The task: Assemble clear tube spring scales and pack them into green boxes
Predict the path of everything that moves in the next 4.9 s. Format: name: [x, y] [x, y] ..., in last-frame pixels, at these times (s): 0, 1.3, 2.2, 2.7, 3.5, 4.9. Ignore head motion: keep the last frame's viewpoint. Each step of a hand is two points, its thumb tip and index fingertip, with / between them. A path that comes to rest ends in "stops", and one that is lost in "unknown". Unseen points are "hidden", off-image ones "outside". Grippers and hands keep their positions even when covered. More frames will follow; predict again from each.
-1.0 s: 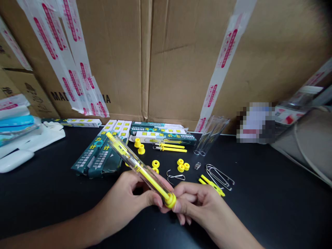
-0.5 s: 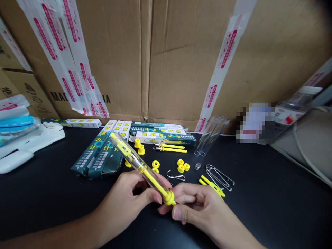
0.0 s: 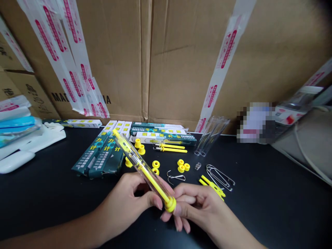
clear tube spring scale: [144, 171] [141, 167] [144, 173] [146, 173] [160, 179] [155, 198]
left hand: [163, 200]/[170, 197] [176, 201]/[171, 192] [170, 204]/[158, 187] [170, 206]/[158, 189] [175, 218]/[175, 200] [128, 155]/[144, 184]
right hand: [164, 203]/[165, 212] [164, 198]/[166, 205] [165, 202]/[169, 230] [160, 211]/[163, 223] [168, 238]/[176, 159] [175, 195]/[176, 184]

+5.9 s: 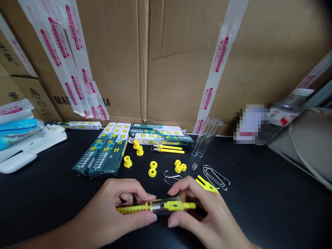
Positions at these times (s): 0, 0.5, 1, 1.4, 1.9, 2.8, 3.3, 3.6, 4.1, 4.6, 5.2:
clear tube spring scale: [149, 207] [150, 212] [148, 207] [143, 204] [139, 192] [137, 196] [138, 194] [138, 194] [138, 195] [138, 194] [137, 190]
yellow flanged end cap: [128, 162] [128, 162] [133, 165] [169, 159] [183, 176] [173, 180] [172, 182] stops
left hand: [155, 217]/[152, 208] [155, 225]/[148, 215] [155, 218]/[152, 211] [150, 212]/[147, 205] [143, 201]/[138, 196] [142, 201]/[136, 202] [143, 204]/[137, 199] [141, 193]/[148, 192] [129, 180]/[143, 189] [134, 179]/[145, 186] [138, 183]/[137, 189]
right hand: [164, 217]/[169, 201] [152, 168]/[149, 160] [132, 166]/[130, 161] [169, 163]/[171, 160] [178, 179]/[182, 171] [176, 183]/[168, 172] [175, 188]/[173, 176] [172, 189]/[170, 179] [172, 188]/[172, 181] [172, 188]/[173, 180] [171, 190]/[170, 176]

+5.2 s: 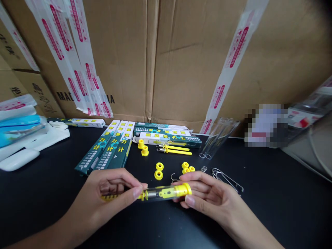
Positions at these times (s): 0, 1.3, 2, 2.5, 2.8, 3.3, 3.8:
clear tube spring scale: [144, 195] [144, 197] [145, 196] [145, 201] [145, 205] [146, 199] [146, 205]
yellow flanged end cap: [183, 190] [182, 189] [179, 192] [178, 198] [178, 202] [178, 196] [178, 201]
left hand: [145, 188]/[143, 194] [147, 190]/[141, 200] [148, 193]/[142, 201] [153, 199]/[156, 194] [149, 189]/[152, 205] [153, 206]/[156, 196] [148, 207]/[151, 199]
right hand: [183, 197]/[179, 181] [183, 189]/[179, 183] [181, 196]/[176, 179] [179, 199]/[174, 192] [178, 203]/[175, 197] [178, 201]/[175, 188] [178, 203]/[181, 205]

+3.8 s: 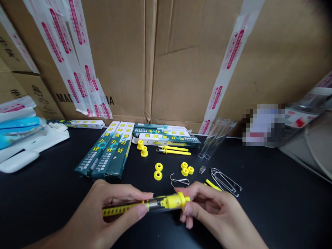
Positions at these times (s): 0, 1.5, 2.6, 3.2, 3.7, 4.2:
clear tube spring scale: [145, 205] [145, 205] [145, 199] stops
yellow flanged end cap: [177, 201] [178, 200] [179, 191] [178, 191] stops
small yellow round nut: [190, 170] [190, 170] [194, 168] [189, 189] [190, 194] [190, 190]
left hand: [147, 207]/[151, 199] [146, 205]/[152, 200] [150, 200]/[154, 193] [150, 201]/[153, 193] [148, 201]/[153, 195] [146, 203]/[153, 197]
right hand: [176, 203]/[179, 205] [179, 198]/[181, 203] [195, 171]/[193, 168] [186, 193]/[182, 183] [188, 199]/[184, 189] [184, 203]/[181, 176]

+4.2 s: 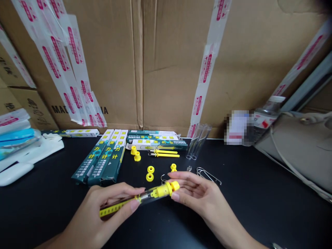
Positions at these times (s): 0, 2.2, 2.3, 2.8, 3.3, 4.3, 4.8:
right hand: [169, 196]/[168, 175] [170, 189]/[177, 189] [169, 189]/[170, 180] [171, 189]/[172, 187] [171, 191]/[166, 176] [171, 188]/[171, 182] [171, 189]/[168, 172]

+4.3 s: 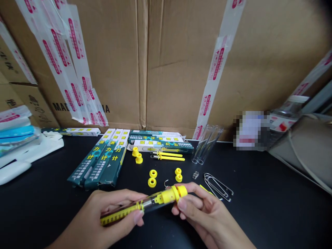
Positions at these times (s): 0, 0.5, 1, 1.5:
right hand: [177, 199]/[176, 190] [177, 200]/[172, 177] [178, 199]/[176, 189] [177, 196]/[176, 191]

